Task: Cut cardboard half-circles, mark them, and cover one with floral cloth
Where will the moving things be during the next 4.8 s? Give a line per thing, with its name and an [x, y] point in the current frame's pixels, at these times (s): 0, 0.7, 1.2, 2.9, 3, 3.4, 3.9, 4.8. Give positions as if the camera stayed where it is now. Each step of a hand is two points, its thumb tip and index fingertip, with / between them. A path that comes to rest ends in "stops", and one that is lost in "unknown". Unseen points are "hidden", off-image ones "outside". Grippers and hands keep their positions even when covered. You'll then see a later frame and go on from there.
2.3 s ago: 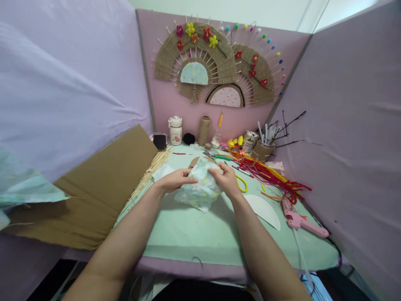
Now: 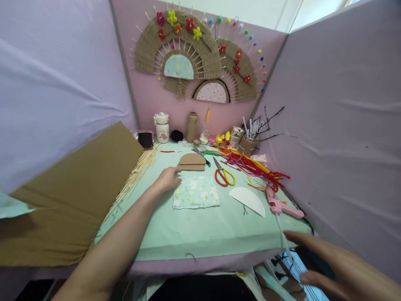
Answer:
pale floral cloth piece: [196, 192] [195, 194] [193, 187] [157, 160] [160, 164] [153, 167] stops
brown cardboard half-circle with markings: [192, 159] [192, 159] [192, 159] [192, 159] [192, 159] [192, 159] [188, 160] [188, 184]
left hand: [180, 179]/[182, 173] [179, 182]/[181, 180] [178, 177]/[180, 173] [155, 160]/[150, 154] [154, 161]/[144, 150] [183, 179]/[180, 172] [182, 182]/[179, 176] [177, 180]/[179, 175]

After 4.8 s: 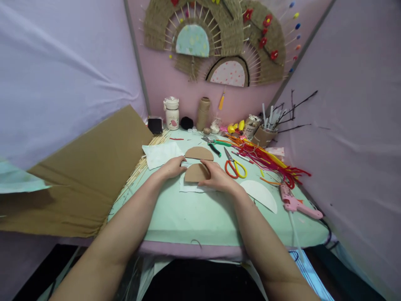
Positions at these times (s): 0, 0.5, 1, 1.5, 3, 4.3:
pale floral cloth piece: [195, 181] [195, 181] [195, 181] [202, 180] [206, 197] [206, 197]
brown cardboard half-circle with markings: [197, 173] [198, 177] [202, 177] [202, 177] [215, 186] [198, 151]
left hand: [185, 168]/[187, 163] [186, 169]/[187, 163] [189, 162]/[187, 158] [186, 164]/[184, 164] [212, 196]/[216, 177] [192, 150]/[203, 153]
right hand: [199, 186]/[198, 161] [199, 189]/[197, 165] [222, 179]/[222, 172] [224, 191]/[223, 193] [241, 213]/[238, 194] unknown

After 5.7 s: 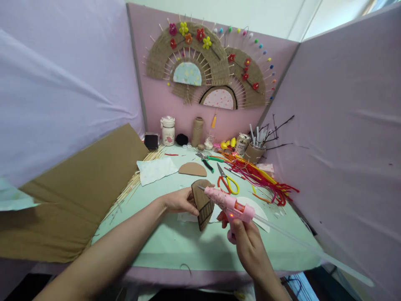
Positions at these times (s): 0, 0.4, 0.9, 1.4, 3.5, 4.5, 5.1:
brown cardboard half-circle with markings: [203, 203] [203, 204] [204, 205] [204, 204] [198, 185] [195, 179] [203, 194]
pink hot glue gun: [232, 207] [231, 207] [234, 205] [239, 203] [242, 207] [238, 206] [236, 205]
left hand: [199, 216]/[215, 189] [200, 218]/[215, 190] [200, 219]/[215, 196] [200, 219]/[215, 201] [196, 199]/[205, 176] [196, 190]/[200, 169] [202, 206]/[211, 182]
right hand: [233, 216]/[222, 222] [232, 215]/[222, 224] [237, 210]/[228, 223] [240, 208]/[233, 223] [244, 212]/[239, 225] unknown

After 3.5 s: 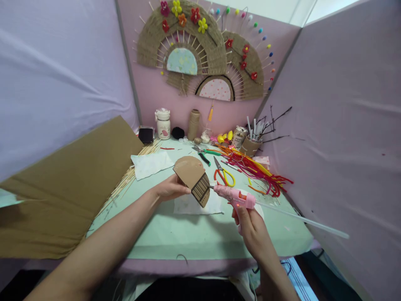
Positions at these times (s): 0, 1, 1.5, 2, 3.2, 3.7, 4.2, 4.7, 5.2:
brown cardboard half-circle with markings: [194, 179] [190, 173] [198, 187] [200, 192] [194, 181] [193, 179] [194, 181] [200, 196] [198, 193]
pink hot glue gun: [237, 199] [233, 198] [231, 198] [224, 196] [232, 203] [232, 205] [234, 205] [230, 197] [232, 197]
left hand: [191, 192]/[201, 170] [191, 184]/[195, 162] [198, 200]/[207, 176] [200, 206]/[209, 178] [194, 194]/[202, 172] [194, 192]/[201, 170] [194, 193]/[201, 171] [197, 210]/[210, 181] [196, 207]/[208, 178]

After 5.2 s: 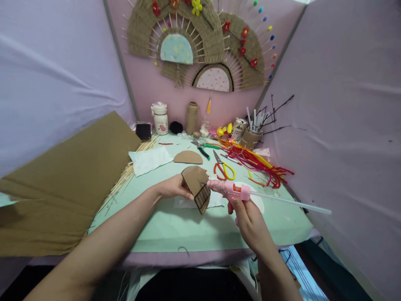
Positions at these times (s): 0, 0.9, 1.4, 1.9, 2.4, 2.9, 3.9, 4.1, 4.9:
brown cardboard half-circle with markings: [197, 187] [194, 171] [205, 182] [205, 186] [205, 187] [206, 189] [205, 191] [202, 191] [199, 191]
pink hot glue gun: [231, 191] [287, 197] [281, 203] [283, 207] stops
left hand: [195, 201]/[207, 172] [196, 177]/[196, 156] [203, 194]/[202, 168] [202, 196]/[202, 173] [201, 198]/[201, 173] [202, 200]/[202, 175] [201, 204]/[204, 176] [197, 192]/[196, 166] [194, 190]/[196, 192]
right hand: [234, 195]/[232, 211] [287, 201]/[285, 198] [284, 205]/[289, 193] [217, 219]/[217, 203] [217, 221]/[217, 207] [217, 222]/[217, 207] [219, 218]/[219, 206] [221, 207]/[219, 196] [208, 188]/[204, 188]

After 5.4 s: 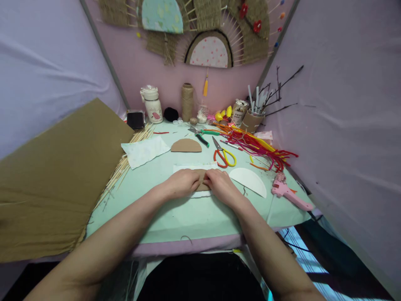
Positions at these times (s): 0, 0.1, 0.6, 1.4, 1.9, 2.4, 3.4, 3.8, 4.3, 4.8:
pale floral cloth piece: [199, 181] [199, 181] [199, 181] [199, 181] [199, 181] [198, 179] [191, 161] [189, 156] [190, 153] [191, 150]
brown cardboard half-circle with markings: [200, 180] [201, 180] [201, 181] [202, 181] [199, 180] [199, 180] [192, 163] [191, 160] [191, 157] [191, 153]
left hand: [200, 182]/[199, 186] [202, 182]/[205, 184] [200, 182]/[203, 182] [200, 182]/[202, 182] [179, 160]/[178, 156] [181, 165]/[178, 165] [178, 152]/[190, 156] [183, 159]/[187, 151] [186, 157]/[188, 152] [184, 159]/[187, 144]
right hand: [205, 180]/[207, 182] [205, 180]/[206, 182] [205, 180]/[206, 181] [205, 179]/[205, 182] [209, 160]/[208, 157] [208, 161]/[208, 163] [201, 154]/[204, 146] [201, 159]/[201, 147] [199, 155]/[197, 154] [201, 155]/[200, 155]

